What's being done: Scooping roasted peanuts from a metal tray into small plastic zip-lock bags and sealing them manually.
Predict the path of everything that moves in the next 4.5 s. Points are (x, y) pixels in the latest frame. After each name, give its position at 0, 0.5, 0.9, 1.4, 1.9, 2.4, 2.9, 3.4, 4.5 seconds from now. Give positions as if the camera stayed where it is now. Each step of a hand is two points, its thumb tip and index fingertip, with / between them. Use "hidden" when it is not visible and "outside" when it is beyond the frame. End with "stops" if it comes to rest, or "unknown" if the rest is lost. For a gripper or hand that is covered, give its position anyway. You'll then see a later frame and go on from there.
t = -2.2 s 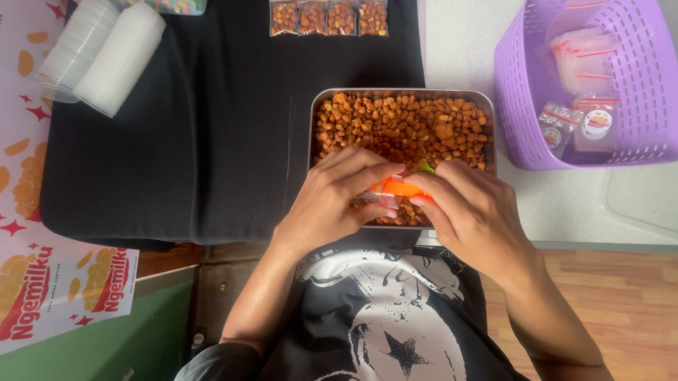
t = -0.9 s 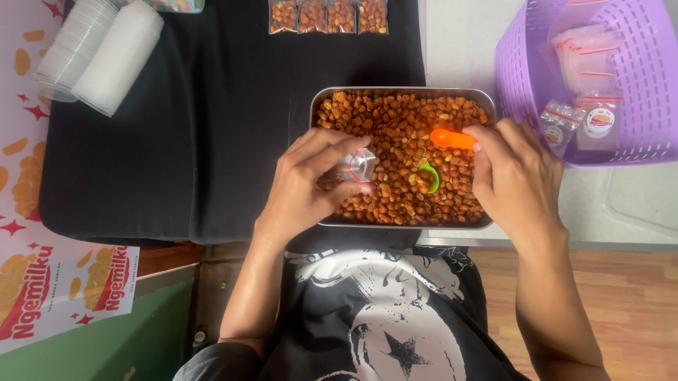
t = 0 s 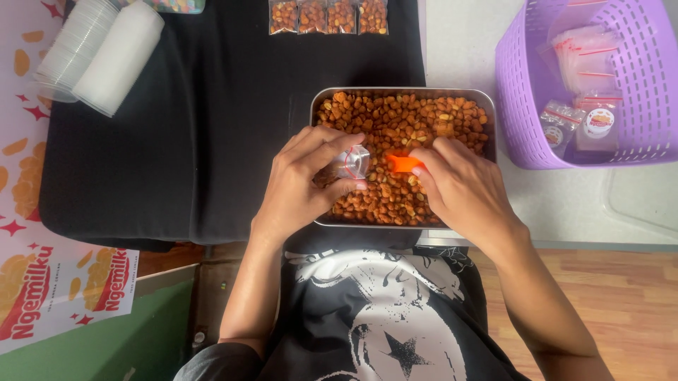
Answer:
small clear zip-lock bag: (351, 164) (353, 165) (349, 162) (348, 161) (368, 178) (383, 176) (366, 158) (353, 142) (353, 151)
orange plastic measuring spoon: (415, 164) (407, 166) (408, 166) (420, 157) (408, 172) (407, 171) (452, 157) (501, 177) (495, 173)
left hand: (367, 185)/(366, 137) (369, 186)/(368, 139) (365, 184)/(363, 136) (365, 183)/(362, 135) (386, 199)/(388, 152) (391, 204)/(398, 150) (385, 182)/(381, 143) (368, 164)/(360, 119) (339, 140)/(362, 131)
right hand: (421, 167)/(415, 159) (405, 172)/(403, 160) (409, 172)/(406, 160) (431, 163)/(424, 149) (422, 176)/(411, 158) (424, 173)/(410, 164) (471, 159)/(467, 151) (508, 182)/(508, 175) (501, 180)/(502, 173)

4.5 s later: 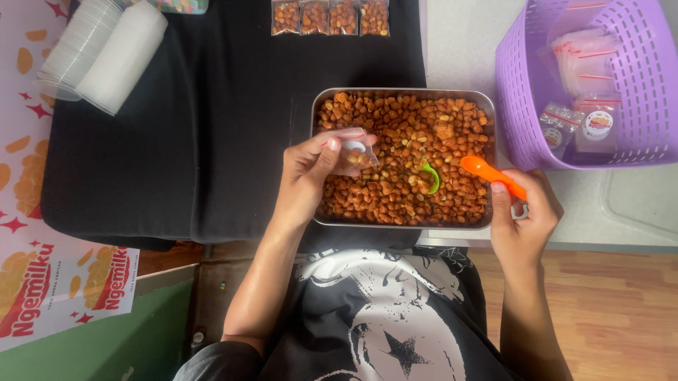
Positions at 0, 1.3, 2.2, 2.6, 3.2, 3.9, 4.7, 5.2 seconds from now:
small clear zip-lock bag: (354, 151) (339, 140) (345, 145) (347, 130) (350, 137) (327, 144) (339, 155) (339, 156)
orange plastic measuring spoon: (494, 175) (488, 176) (485, 175) (484, 175) (483, 174) (476, 177) (455, 172) (440, 168)
left hand: (340, 141)/(362, 132) (361, 161)/(349, 113) (361, 160)/(344, 109) (363, 162)/(354, 126) (372, 162)/(360, 117) (356, 164)/(338, 118) (373, 176)/(360, 134) (373, 174)/(362, 135)
right hand: (500, 182)/(501, 175) (493, 183)/(495, 174) (491, 182)/(493, 172) (490, 183)/(492, 173) (488, 179)/(490, 171) (472, 183)/(481, 170) (452, 180)/(461, 171) (430, 176)/(439, 167)

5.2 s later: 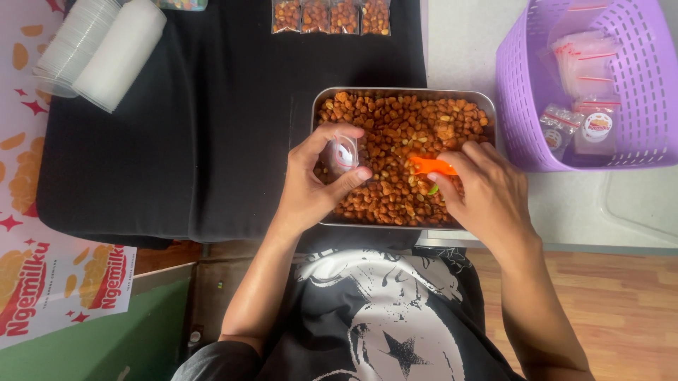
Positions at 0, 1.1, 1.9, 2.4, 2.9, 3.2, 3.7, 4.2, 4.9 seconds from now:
small clear zip-lock bag: (341, 153) (364, 167) (374, 181) (345, 153) (349, 134) (349, 134) (352, 137) (349, 133) (355, 133)
orange plastic measuring spoon: (441, 166) (437, 163) (412, 179) (471, 161) (490, 171) stops
left hand: (375, 173)/(364, 133) (389, 187)/(381, 138) (398, 200)/(395, 151) (370, 167)/(359, 133) (364, 158)/(356, 121) (369, 164)/(356, 125) (360, 155)/(352, 127) (359, 151)/(355, 127) (361, 157)/(357, 128)
right hand: (431, 175)/(441, 166) (439, 172)/(445, 157) (420, 181)/(418, 171) (471, 168)/(482, 154) (503, 173)/(495, 168) stops

